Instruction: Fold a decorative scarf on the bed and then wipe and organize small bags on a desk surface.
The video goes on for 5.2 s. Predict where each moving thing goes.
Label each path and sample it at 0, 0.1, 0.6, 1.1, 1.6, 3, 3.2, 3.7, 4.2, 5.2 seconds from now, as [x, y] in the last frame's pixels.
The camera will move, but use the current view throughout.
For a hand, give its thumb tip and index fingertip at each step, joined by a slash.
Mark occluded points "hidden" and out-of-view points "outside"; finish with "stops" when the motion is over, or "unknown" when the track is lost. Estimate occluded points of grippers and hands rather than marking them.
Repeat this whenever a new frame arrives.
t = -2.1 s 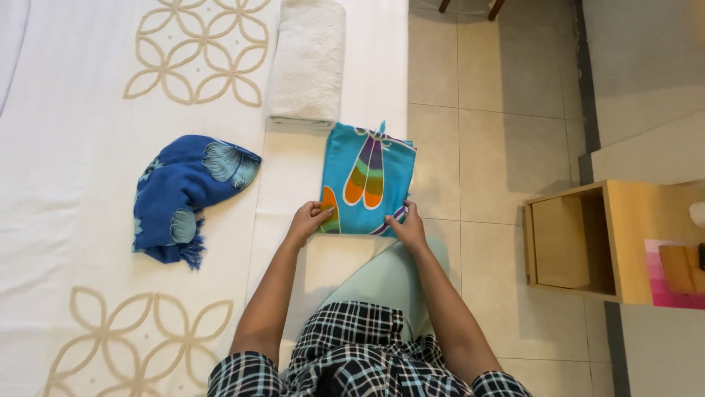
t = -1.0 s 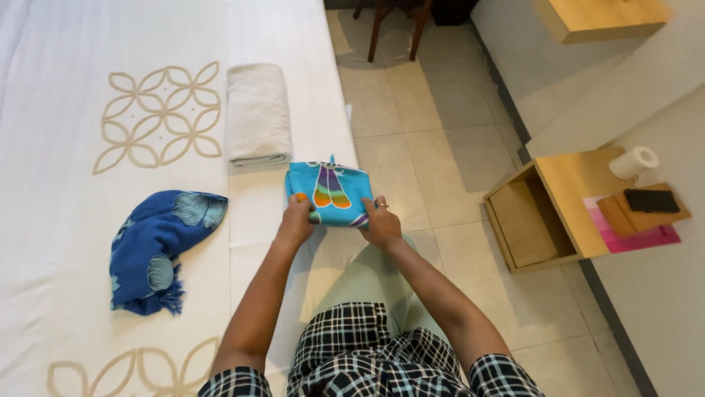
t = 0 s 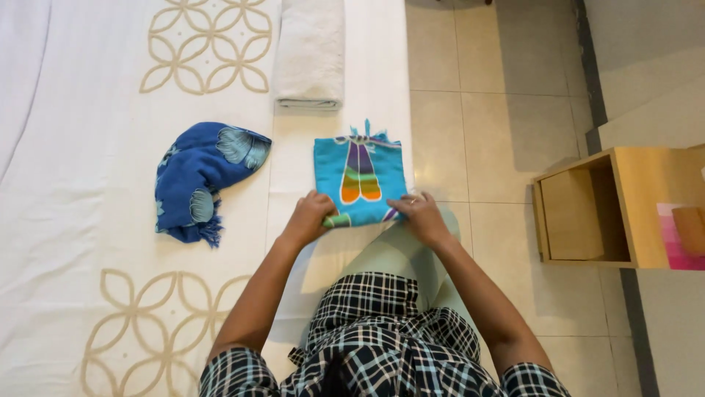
turquoise butterfly scarf: [359, 180] [361, 196] [361, 183] [361, 182] [363, 182] [303, 6] [305, 43] [298, 34] stops
dark blue floral scarf: [204, 176] [204, 176] [204, 176] [204, 176] [204, 176] [204, 176] [204, 176] [204, 176] [204, 176] [271, 181]
left hand: [335, 222]/[333, 215] [336, 241]/[333, 232] [336, 174]/[337, 176] [328, 172]/[316, 169] [351, 177]/[333, 170] [299, 160]/[295, 161] [300, 163]/[295, 161] [300, 161]/[295, 161] [303, 157]/[294, 158] [266, 138]/[273, 132]
right hand: [407, 214]/[390, 200] [405, 232]/[387, 219] [390, 175]/[392, 172] [406, 166]/[408, 167] [376, 203]/[373, 205] [311, 16]/[308, 10] [313, 48]/[318, 42] [296, 38]/[316, 6] [277, 85]/[279, 50] [333, 189]/[340, 154]

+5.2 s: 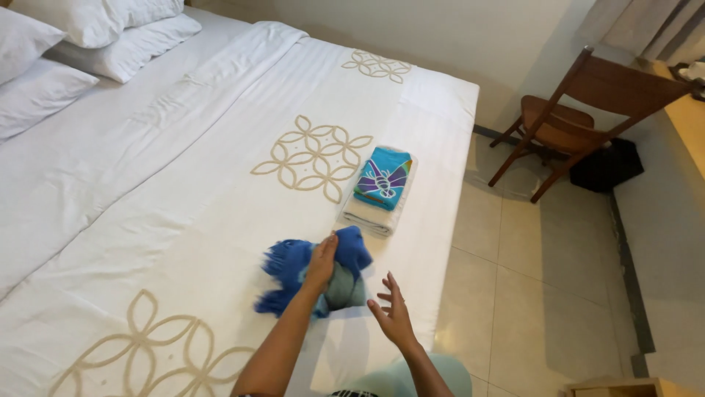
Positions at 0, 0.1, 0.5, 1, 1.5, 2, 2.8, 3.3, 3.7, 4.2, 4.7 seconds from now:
dark blue floral scarf: [319, 273] [368, 285] [397, 332] [415, 344] [421, 359] [434, 354] [430, 348] [436, 348] [445, 349] [486, 344] [490, 387]
left hand: [333, 238]/[339, 236] [360, 249]/[368, 244] [403, 290]/[407, 288] [430, 308]/[428, 314] [432, 325]/[429, 329] [418, 334]/[410, 321] [425, 321]/[434, 313] [425, 331]/[431, 325] [447, 377]/[451, 362] [408, 256]/[407, 253] [372, 309]/[373, 302]
right hand: [370, 301]/[387, 273] [387, 298]/[406, 271] [421, 312]/[430, 288] [444, 336]/[452, 313] [476, 346]/[473, 325] [526, 349]/[527, 334] [419, 346]/[438, 310] [457, 355]/[475, 326] [469, 366]/[466, 347] outside/[639, 394] outside

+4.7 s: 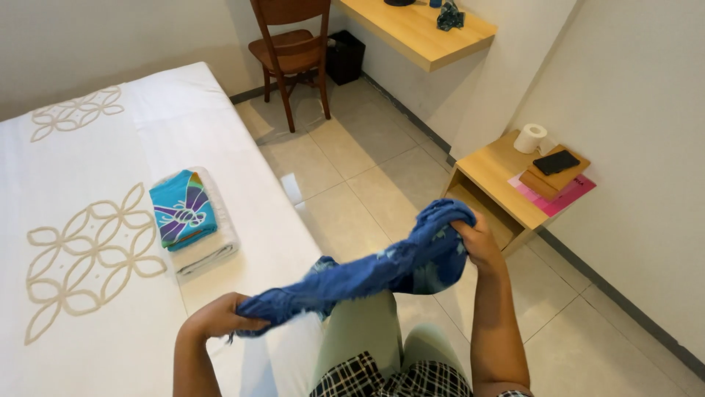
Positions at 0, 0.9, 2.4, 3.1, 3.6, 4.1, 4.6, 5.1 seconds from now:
dark blue floral scarf: [369, 270] [329, 264] [297, 278] [287, 277] [274, 261] [221, 274] [244, 307] [251, 311]
left hand: [260, 314]/[258, 308] [233, 249]/[243, 260] [194, 267]/[195, 268] [168, 258]/[171, 260] [118, 251]/[129, 255] [66, 378]/[84, 375] outside outside
right hand: [450, 217]/[444, 208] [407, 223]/[402, 227] [383, 233]/[384, 231] [392, 198]/[392, 199] [373, 165]/[373, 169] [365, 201]/[364, 203] [368, 254]/[368, 257] [371, 267]/[369, 271]

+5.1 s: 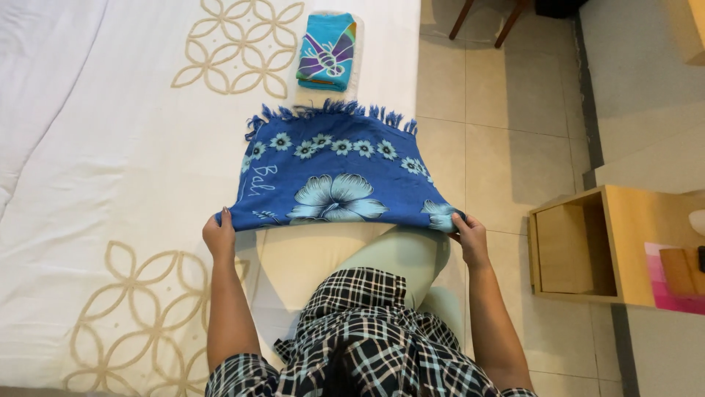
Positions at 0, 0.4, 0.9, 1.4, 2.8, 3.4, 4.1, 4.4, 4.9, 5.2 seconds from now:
dark blue floral scarf: [336, 174] [334, 175] [331, 179] [318, 181] [390, 201] [389, 210] [376, 212] [369, 200] stops
left hand: [224, 207]/[229, 215] [220, 215]/[227, 219] [235, 220]/[223, 224] [406, 210]/[435, 194] [387, 180]/[392, 170] [374, 193]/[382, 181] [371, 189]/[370, 185] [364, 167]/[354, 168] [365, 157]/[344, 161] [363, 180]/[357, 167]
right hand: [455, 214]/[450, 215] [457, 218]/[451, 221] [446, 225]/[451, 229] [422, 228]/[428, 198] [558, 193]/[555, 169] [530, 225]/[526, 205] [489, 231]/[481, 221] [505, 218]/[500, 221] [469, 235]/[470, 218] [473, 239]/[479, 211]

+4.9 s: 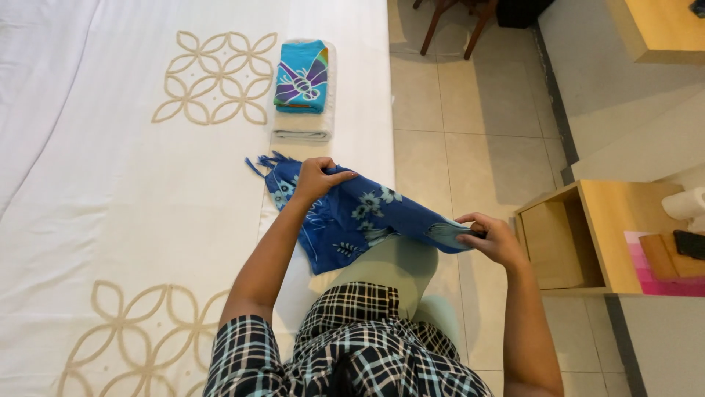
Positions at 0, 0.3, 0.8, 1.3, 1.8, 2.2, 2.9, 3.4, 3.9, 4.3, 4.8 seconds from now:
dark blue floral scarf: [358, 215] [360, 219] [434, 104] [385, 226] [379, 208] [382, 178] [352, 191] [327, 156] [327, 203] [324, 200] [326, 208]
left hand: [351, 174]/[331, 180] [351, 197]/[344, 184] [357, 28]/[358, 20] [313, 260]/[319, 255] [348, 215]/[346, 219] [324, 169]/[325, 172] [284, 131]/[277, 121] [264, 194]/[266, 188] [287, 254]/[289, 238] [287, 252]/[283, 251] [287, 264]/[283, 251]
right hand: [459, 241]/[458, 224] [463, 244]/[465, 217] [592, 96]/[599, 96] [473, 288]/[468, 276] [440, 241]/[435, 244] [470, 187]/[468, 188] [436, 150]/[447, 137] [419, 191]/[416, 182] [407, 245]/[394, 228] [412, 242]/[408, 230] [412, 250]/[409, 236]

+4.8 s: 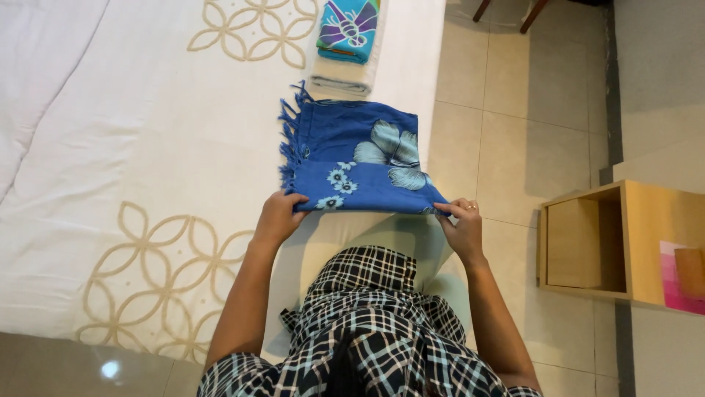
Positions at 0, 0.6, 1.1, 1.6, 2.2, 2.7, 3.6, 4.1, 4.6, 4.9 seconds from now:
dark blue floral scarf: [356, 160] [349, 170] [349, 167] [351, 169] [341, 108] [348, 160] [283, 120] [323, 170] [312, 168] [310, 167]
left hand: [308, 210]/[306, 197] [300, 175]/[300, 174] [307, 139]/[305, 135] [318, 155]/[297, 142] [344, 165]/[346, 143] [327, 186]/[304, 173] [288, 148]/[284, 138] [275, 169]/[270, 160] [264, 144]/[258, 140] [264, 148]/[258, 144]
right hand: [438, 218]/[437, 203] [434, 169]/[430, 165] [404, 148]/[407, 145] [400, 156]/[413, 148] [413, 118]/[417, 116] [371, 183]/[381, 179] [334, 114]/[324, 90] [379, 167]/[382, 154] [293, 126]/[292, 105] [283, 120]/[281, 102]

